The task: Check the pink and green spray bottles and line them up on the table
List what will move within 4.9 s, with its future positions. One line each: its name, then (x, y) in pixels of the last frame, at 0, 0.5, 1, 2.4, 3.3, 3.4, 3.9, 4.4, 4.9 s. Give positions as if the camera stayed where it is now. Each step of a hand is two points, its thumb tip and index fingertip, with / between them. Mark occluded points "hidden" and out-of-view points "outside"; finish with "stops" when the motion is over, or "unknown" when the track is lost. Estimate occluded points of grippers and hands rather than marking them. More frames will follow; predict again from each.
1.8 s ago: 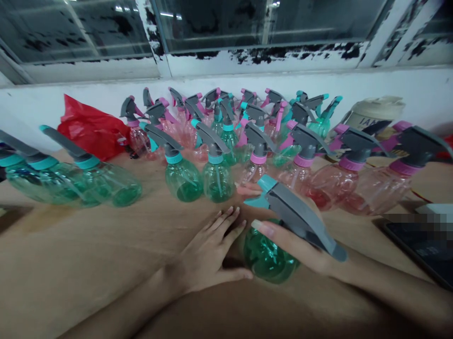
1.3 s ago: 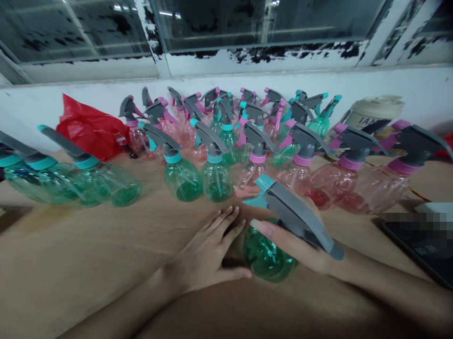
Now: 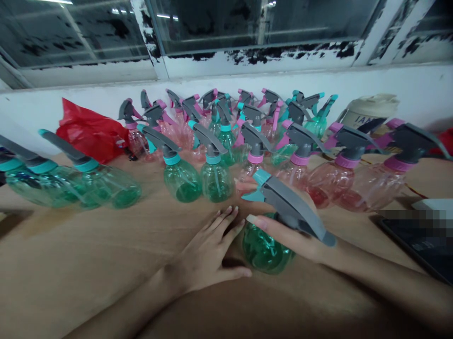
green spray bottle with grey trigger head: (271, 232) (270, 231) (271, 232) (150, 264) (141, 188) (143, 187) (142, 180) stops
green spray bottle with grey trigger head: (180, 173) (180, 173) (180, 173) (180, 173) (171, 180) (173, 179) (161, 197) (198, 248) (263, 254)
left hand: (249, 278)/(246, 220) (249, 278)/(245, 221) (250, 278)/(247, 221) (166, 285)/(150, 244) (143, 198)/(126, 183) (143, 195)/(127, 181) (134, 204)/(108, 176) (210, 277)/(191, 222) (270, 287)/(253, 227)
right hand: (252, 224)/(245, 188) (252, 223)/(245, 190) (252, 221)/(244, 196) (74, 285)/(91, 226) (149, 145)/(171, 148) (153, 143)/(171, 149) (137, 159)/(159, 165) (160, 223)/(186, 220) (262, 266)/(250, 193)

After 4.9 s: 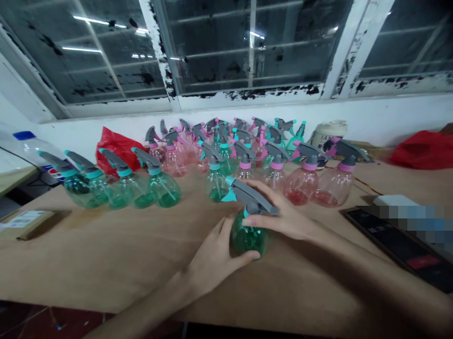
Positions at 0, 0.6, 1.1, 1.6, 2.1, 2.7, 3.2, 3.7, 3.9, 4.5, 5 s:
green spray bottle with grey trigger head: (248, 228) (263, 218) (266, 217) (266, 217) (266, 218) (266, 218) (267, 218) (265, 216) stops
left hand: (255, 253)/(243, 212) (261, 262)/(252, 207) (253, 266)/(249, 212) (251, 264)/(248, 216) (250, 257)/(246, 215) stops
right hand: (243, 222)/(237, 182) (250, 198)/(237, 183) (249, 198)/(244, 194) (251, 199)/(240, 184) (251, 201)/(241, 185) (253, 203)/(241, 186) (249, 194)/(246, 195) (248, 199)/(241, 181) (249, 199)/(242, 181) (247, 201)/(240, 181) (247, 194)/(244, 194)

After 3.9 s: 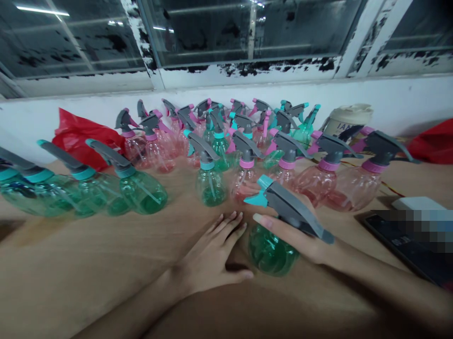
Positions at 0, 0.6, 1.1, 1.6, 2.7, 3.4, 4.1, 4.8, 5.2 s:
right hand: (257, 221)/(245, 191) (254, 222)/(242, 190) (254, 212)/(248, 210) (252, 217)/(245, 185) (252, 213)/(243, 190) (254, 215)/(246, 191) (255, 215)/(245, 188) (256, 212)/(254, 211) (255, 221)/(243, 191)

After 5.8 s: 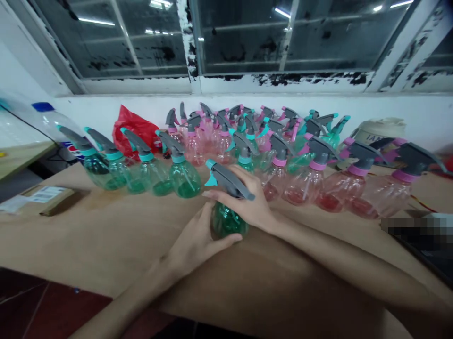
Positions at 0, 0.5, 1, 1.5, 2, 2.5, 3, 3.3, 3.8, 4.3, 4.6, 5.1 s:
green spray bottle with grey trigger head: (229, 209) (213, 184) (211, 175) (212, 171) stops
green spray bottle with grey trigger head: (245, 166) (245, 166) (245, 166) (245, 166) (244, 171) (245, 176) (258, 205) (283, 221) (313, 227) (304, 212) (302, 212) (301, 208)
left hand: (239, 235)/(223, 198) (216, 202)/(202, 177) (203, 221)/(203, 203) (220, 216)/(218, 203) (228, 222)/(225, 210) (237, 211)/(233, 198) (259, 224)/(248, 193) (288, 247)/(275, 207) (287, 259)/(278, 209) (268, 255)/(266, 214) (269, 258)/(268, 216) (266, 251)/(265, 212)
right hand: (209, 196)/(215, 177) (209, 181)/(220, 174) (206, 169)/(214, 159) (248, 173)/(253, 165) (238, 170)/(247, 162) (243, 179)/(250, 173) (267, 213)/(256, 190) (294, 232)/(273, 177) (293, 204)/(280, 191) (286, 194)/(277, 184) (285, 197)/(274, 189) (286, 191)/(280, 186)

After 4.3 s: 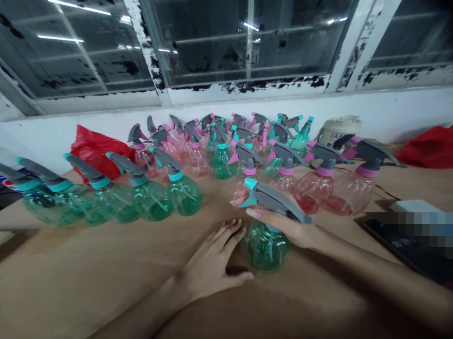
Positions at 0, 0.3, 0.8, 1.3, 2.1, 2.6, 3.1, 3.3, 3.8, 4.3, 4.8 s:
green spray bottle with grey trigger head: (268, 235) (266, 230) (261, 224) (260, 226) (259, 225) (263, 224) (262, 223) (262, 223) (262, 222) (265, 219) (261, 218)
left hand: (249, 279)/(245, 230) (250, 282)/(246, 232) (247, 273)/(243, 228) (246, 265)/(240, 227) (250, 272)/(246, 235) stops
right hand: (249, 215)/(239, 204) (249, 217)/(240, 208) (249, 211)/(244, 205) (250, 211)/(240, 199) (248, 219)/(237, 206) (248, 213)/(241, 205) (249, 215)/(240, 201) (249, 215)/(240, 201) (250, 218)/(243, 203) (248, 207)/(245, 203) (250, 206)/(244, 193)

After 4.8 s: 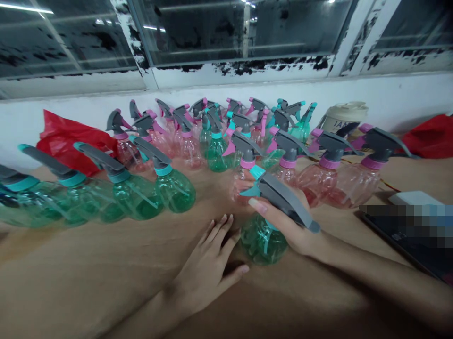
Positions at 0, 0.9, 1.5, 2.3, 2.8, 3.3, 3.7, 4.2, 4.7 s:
green spray bottle with grey trigger head: (267, 227) (268, 229) (269, 229) (268, 230) (273, 240) (269, 244) (267, 247) (235, 222) (206, 187)
left hand: (246, 269)/(241, 232) (246, 269)/(241, 233) (246, 269)/(241, 233) (245, 267)/(240, 231) (246, 267)/(242, 232) (245, 266)/(241, 231) (246, 267)/(240, 232) (212, 291)/(213, 251) (200, 297)/(201, 257)
right hand: (250, 206)/(242, 190) (246, 208)/(248, 206) (249, 210)/(245, 201) (249, 211)/(240, 192) (251, 219)/(243, 216) (250, 240)/(238, 196) (272, 262)/(273, 201) (231, 232)/(242, 200) (198, 196)/(218, 177)

